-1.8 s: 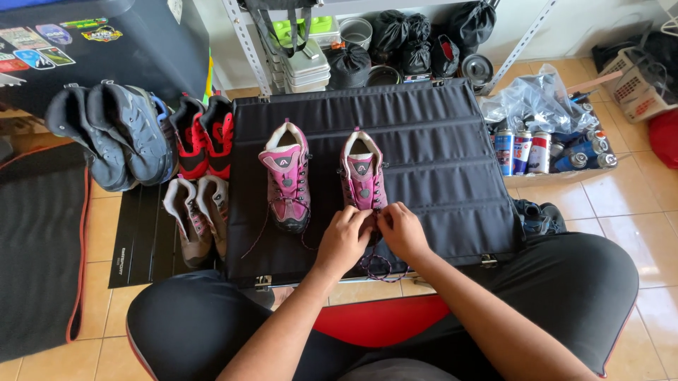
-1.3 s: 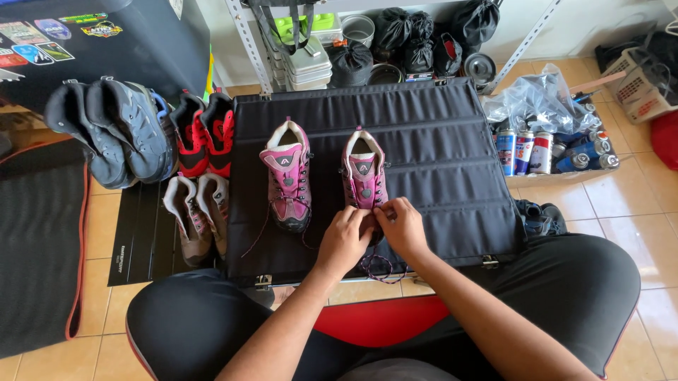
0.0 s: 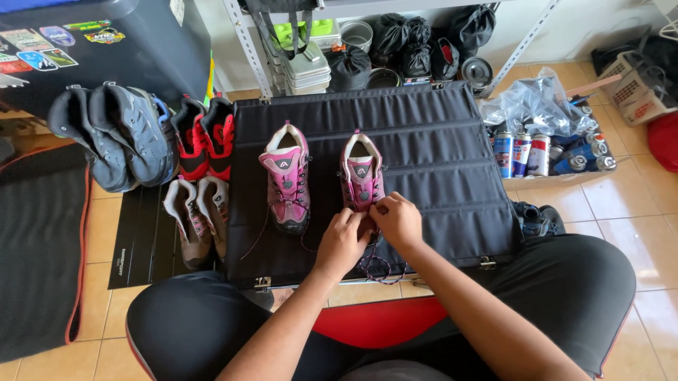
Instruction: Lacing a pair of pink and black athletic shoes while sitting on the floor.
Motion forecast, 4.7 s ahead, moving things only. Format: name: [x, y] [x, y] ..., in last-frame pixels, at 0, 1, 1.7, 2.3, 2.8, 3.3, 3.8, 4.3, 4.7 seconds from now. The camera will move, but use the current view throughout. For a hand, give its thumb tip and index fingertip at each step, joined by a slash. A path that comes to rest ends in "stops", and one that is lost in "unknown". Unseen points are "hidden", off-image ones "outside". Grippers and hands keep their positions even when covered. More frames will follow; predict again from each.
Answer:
pink and black shoelace: [377, 259] [377, 258] [402, 222] [383, 210] [428, 199] [436, 191] [409, 205] [420, 196] [419, 195]
left hand: [370, 234]/[366, 217] [370, 234]/[365, 217] [370, 234]/[367, 218] [372, 233]/[367, 217] [371, 234]/[367, 218] [370, 233]/[366, 218] [370, 232]/[365, 218] [354, 225]/[345, 216] [362, 219]/[356, 225]
right hand: [369, 208]/[379, 209] [370, 212]/[378, 213] [476, 162]/[478, 168] [387, 207]/[387, 204] [456, 192]/[455, 176] [387, 210]/[391, 208] [421, 194]/[425, 192] [365, 224]/[363, 215] [363, 229]/[362, 220]

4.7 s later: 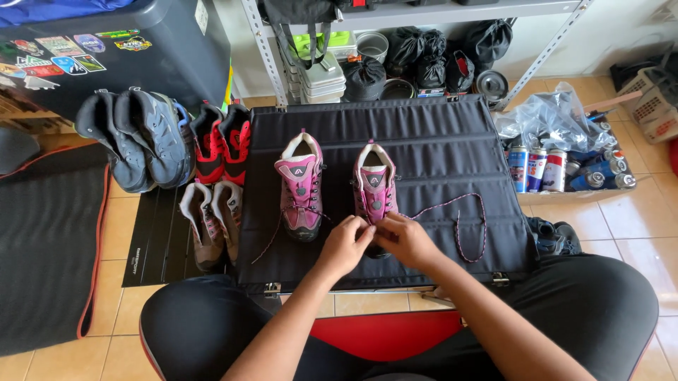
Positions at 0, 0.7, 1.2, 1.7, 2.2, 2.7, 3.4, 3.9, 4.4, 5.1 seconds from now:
pink and black shoelace: [432, 207] [407, 217] [406, 217] [430, 208] [414, 218] [413, 217] [425, 210] [426, 209] [426, 209] [371, 222]
left hand: [374, 229]/[368, 234] [374, 229]/[371, 236] [365, 228]/[362, 235] [364, 223]/[364, 233] [366, 226]/[356, 223] [372, 234]/[368, 231] [367, 230]/[364, 232] [369, 227]/[360, 227] [372, 225]/[366, 224] [318, 193]/[318, 191]
right hand: [375, 239]/[374, 229] [418, 219]/[425, 224] [438, 220]/[439, 220] [390, 235]/[394, 237] [375, 266]/[381, 266] [381, 243]/[386, 245] [390, 235]/[396, 217] stops

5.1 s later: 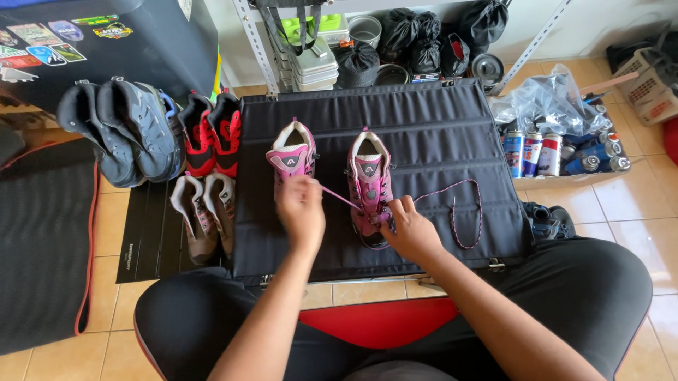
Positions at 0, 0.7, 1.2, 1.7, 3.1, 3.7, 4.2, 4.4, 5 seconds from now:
pink and black shoelace: [366, 212] [370, 216] [373, 216] [364, 209] [370, 198] [374, 210] [360, 222] [349, 229] [365, 217]
left hand: [311, 183]/[310, 182] [340, 205]/[341, 203] [349, 216]/[347, 202] [299, 192]/[298, 182] [337, 201]/[343, 211] [372, 219]/[373, 223] [315, 241]/[313, 252] [330, 236]/[330, 219] [349, 235]/[346, 243]
right hand: [383, 226]/[392, 211] [392, 222]/[393, 212] [389, 224]/[392, 212] [387, 224]/[393, 211] [463, 167]/[462, 165] [394, 211]/[391, 203] [415, 193]/[410, 189] [405, 199]/[403, 195] [392, 195]/[387, 194]

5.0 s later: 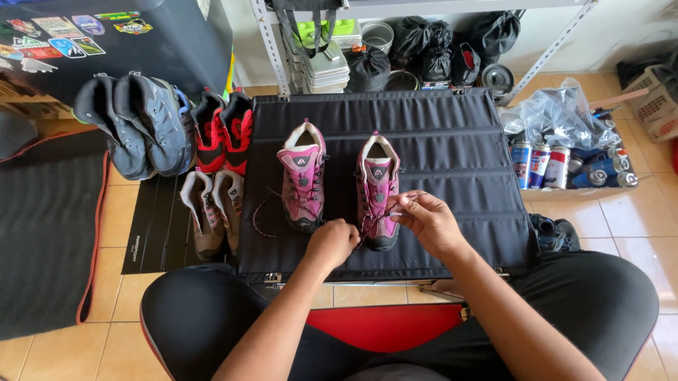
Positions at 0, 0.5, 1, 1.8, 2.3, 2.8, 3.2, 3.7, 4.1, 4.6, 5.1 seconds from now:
pink and black shoelace: [373, 220] [364, 221] [365, 221] [367, 209] [368, 208] [358, 200] [343, 204] [365, 211] [355, 200] [363, 207] [360, 210]
left hand: [357, 237]/[353, 245] [355, 219]/[358, 211] [362, 214]/[362, 213] [366, 208]/[361, 208] [370, 206]/[364, 207] [340, 183]/[343, 187] [296, 180]/[296, 176] [354, 207]/[352, 201] [316, 184]/[324, 179] [357, 207]/[355, 203] [353, 208]/[348, 206]
right hand: [401, 199]/[397, 198] [371, 221]/[377, 230] [372, 220]/[380, 230] [369, 216]/[375, 219] [367, 224]/[376, 220] [369, 229]/[378, 223] [383, 227]/[385, 206] [385, 241]/[388, 218] [383, 239]/[381, 218] stops

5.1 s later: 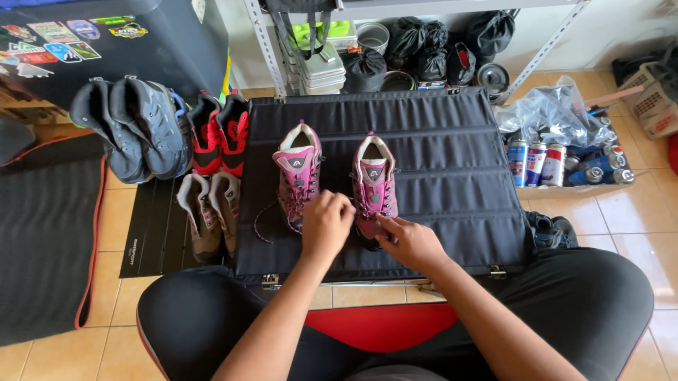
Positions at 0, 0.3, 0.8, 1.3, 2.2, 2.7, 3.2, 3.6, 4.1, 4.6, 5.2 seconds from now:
pink and black shoelace: [358, 210] [347, 198] [383, 209] [392, 218] [382, 217] [390, 210] [384, 209] stops
left hand: [351, 208]/[346, 206] [362, 220]/[357, 222] [366, 210]/[364, 217] [380, 221]/[379, 224] [382, 218]/[385, 220] [378, 221]/[381, 210] [373, 224]/[382, 210] [373, 226]/[380, 209] [375, 228]/[378, 212] stops
right hand: [380, 239]/[376, 216] [382, 240]/[377, 215] [427, 205]/[424, 201] [411, 235]/[409, 204] [390, 222]/[386, 226] [397, 213]/[398, 208] [393, 214]/[396, 212] [391, 211]/[394, 211] [390, 212]/[395, 206] [394, 212]/[396, 209] [386, 211]/[395, 209]

